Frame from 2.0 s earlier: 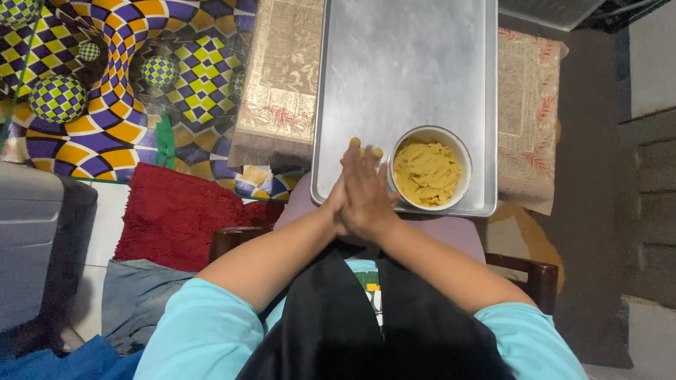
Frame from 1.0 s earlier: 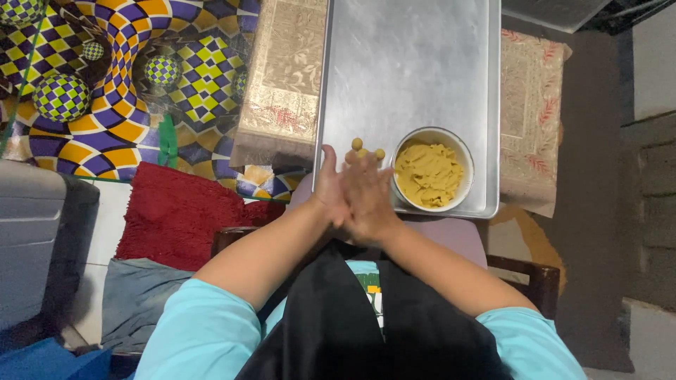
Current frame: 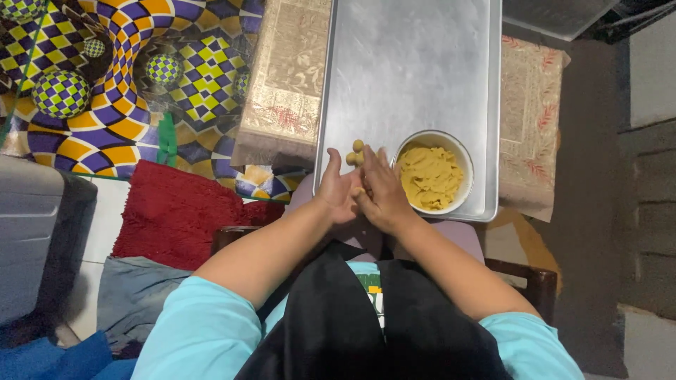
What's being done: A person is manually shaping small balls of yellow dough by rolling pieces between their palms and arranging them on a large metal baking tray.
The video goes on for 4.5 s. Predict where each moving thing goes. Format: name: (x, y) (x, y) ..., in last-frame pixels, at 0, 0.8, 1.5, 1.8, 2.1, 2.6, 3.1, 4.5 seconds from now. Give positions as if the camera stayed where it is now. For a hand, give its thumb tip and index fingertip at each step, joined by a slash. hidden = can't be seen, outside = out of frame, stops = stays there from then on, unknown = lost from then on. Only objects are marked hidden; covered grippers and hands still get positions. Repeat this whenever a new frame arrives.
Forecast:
small yellow dough ball: hidden hidden hidden hidden (422, 167) (399, 176) hidden hidden
left hand: (326, 147)/(384, 161) (338, 140)/(351, 148) (363, 161)/(369, 167) (366, 163)/(370, 168) (365, 162)/(370, 167) (361, 156)/(373, 165) (371, 159)/(382, 168) (339, 156)/(392, 159)
right hand: (351, 194)/(364, 148) (371, 170)/(375, 152) (410, 193)/(424, 164) (414, 182)/(416, 178) (424, 169)/(424, 161) (409, 174)/(401, 163) (359, 198)/(355, 195) (335, 188)/(351, 144)

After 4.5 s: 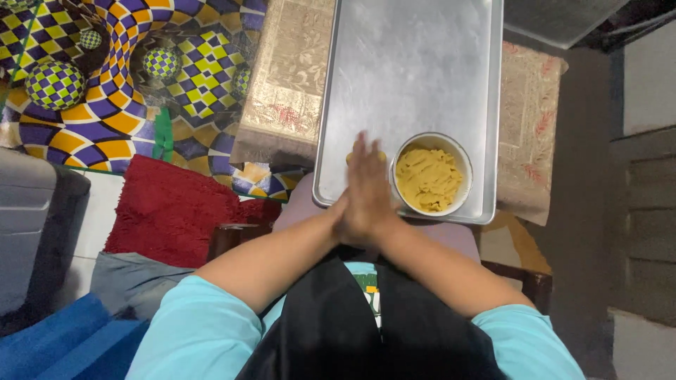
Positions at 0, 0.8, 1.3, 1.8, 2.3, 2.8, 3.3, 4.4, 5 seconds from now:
left hand: (340, 156)/(393, 160) (327, 143)/(385, 160) (325, 140)/(384, 154) (348, 154)/(405, 178) (334, 156)/(391, 149) (336, 151)/(390, 176) (364, 162)/(403, 189) (383, 181)/(432, 204) (402, 175)/(444, 202)
right hand: (337, 189)/(353, 144) (320, 244)/(344, 170) (329, 232)/(366, 157) (355, 190)/(394, 135) (323, 258)/(342, 181) (352, 207)/(365, 165) (376, 190)/(397, 146) (385, 245)/(402, 194) (384, 221)/(400, 179)

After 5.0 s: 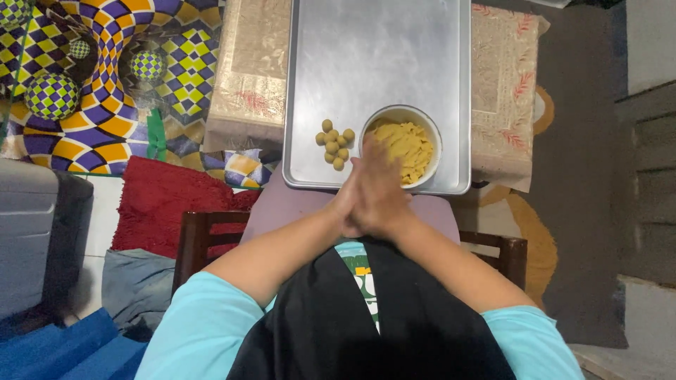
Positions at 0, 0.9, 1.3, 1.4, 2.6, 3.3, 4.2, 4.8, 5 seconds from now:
small yellow dough ball: hidden hidden (363, 199) hidden hidden hidden (369, 169) (366, 166) (365, 165)
left hand: (356, 146)/(404, 171) (340, 143)/(395, 167) (332, 147)/(388, 162) (336, 150)/(394, 170) (348, 141)/(395, 165) (341, 123)/(368, 137) (332, 122)/(391, 140) (348, 108)/(402, 132) (328, 117)/(389, 130)
right hand: (349, 195)/(358, 152) (342, 208)/(347, 152) (347, 200)/(359, 151) (356, 185)/(375, 135) (359, 168)/(383, 119) (344, 203)/(352, 151) (362, 161)/(365, 125) (355, 158)/(360, 115) (356, 168)/(362, 128)

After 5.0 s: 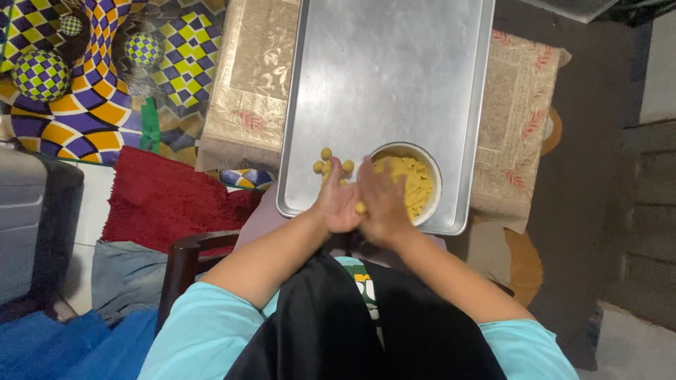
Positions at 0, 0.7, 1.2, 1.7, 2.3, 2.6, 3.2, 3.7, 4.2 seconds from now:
small yellow dough ball: (360, 208) (342, 189) (329, 175) stops
left hand: (327, 155)/(388, 175) (335, 158)/(385, 177) (274, 144)/(320, 130) (309, 136)/(319, 133) (338, 149)/(347, 148) (350, 153)/(360, 154) (362, 160)/(382, 173) (324, 171)/(374, 163) (343, 153)/(401, 182)
right hand: (352, 207)/(362, 166) (331, 208)/(339, 163) (383, 200)/(404, 170) (389, 201)/(398, 185) (413, 188)/(407, 174) (415, 192)/(406, 174) (371, 205)/(355, 200) (334, 231)/(340, 169) (350, 192)/(374, 145)

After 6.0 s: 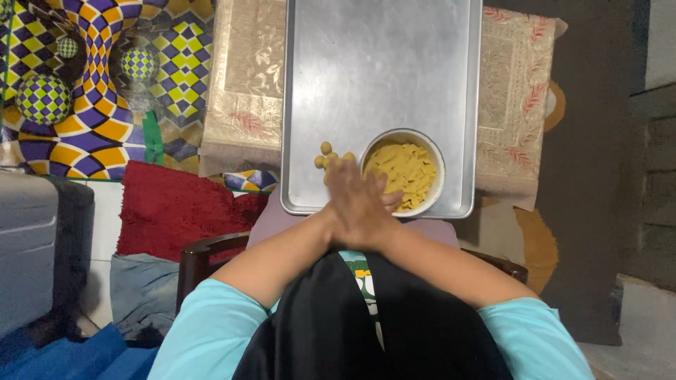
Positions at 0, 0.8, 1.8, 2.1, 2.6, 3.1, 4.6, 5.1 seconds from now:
small yellow dough ball: hidden (346, 196) (351, 194) (360, 197) hidden hidden hidden hidden
left hand: (401, 187)/(378, 166) (315, 154)/(369, 165) (330, 155)/(368, 164) (331, 148)/(384, 160) (404, 183)/(387, 159) (336, 146)/(393, 170) (400, 182)/(379, 163) (329, 147)/(383, 169)
right hand: (331, 226)/(338, 168) (399, 172)/(400, 162) (352, 195)/(353, 190) (364, 175)/(361, 144) (332, 231)/(349, 157) (332, 234)/(339, 171) (324, 243)/(330, 172) (333, 222)/(341, 163)

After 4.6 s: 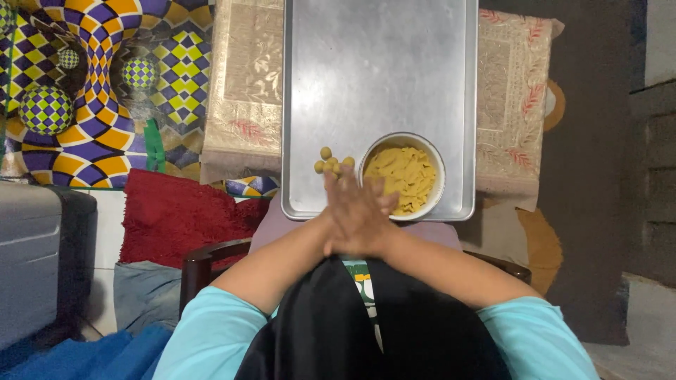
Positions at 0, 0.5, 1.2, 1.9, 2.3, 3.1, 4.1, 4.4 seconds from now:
left hand: (401, 188)/(379, 169) (330, 154)/(384, 174) (343, 195)/(358, 158) (331, 162)/(389, 180) (327, 163)/(380, 171) (327, 164)/(372, 182) (323, 165)/(369, 158) (328, 162)/(388, 180)
right hand: (326, 250)/(331, 179) (335, 228)/(341, 170) (334, 221)/(347, 166) (351, 200)/(363, 154) (349, 203)/(362, 159) (353, 189)/(360, 142) (336, 211)/(340, 164) (347, 196)/(358, 152)

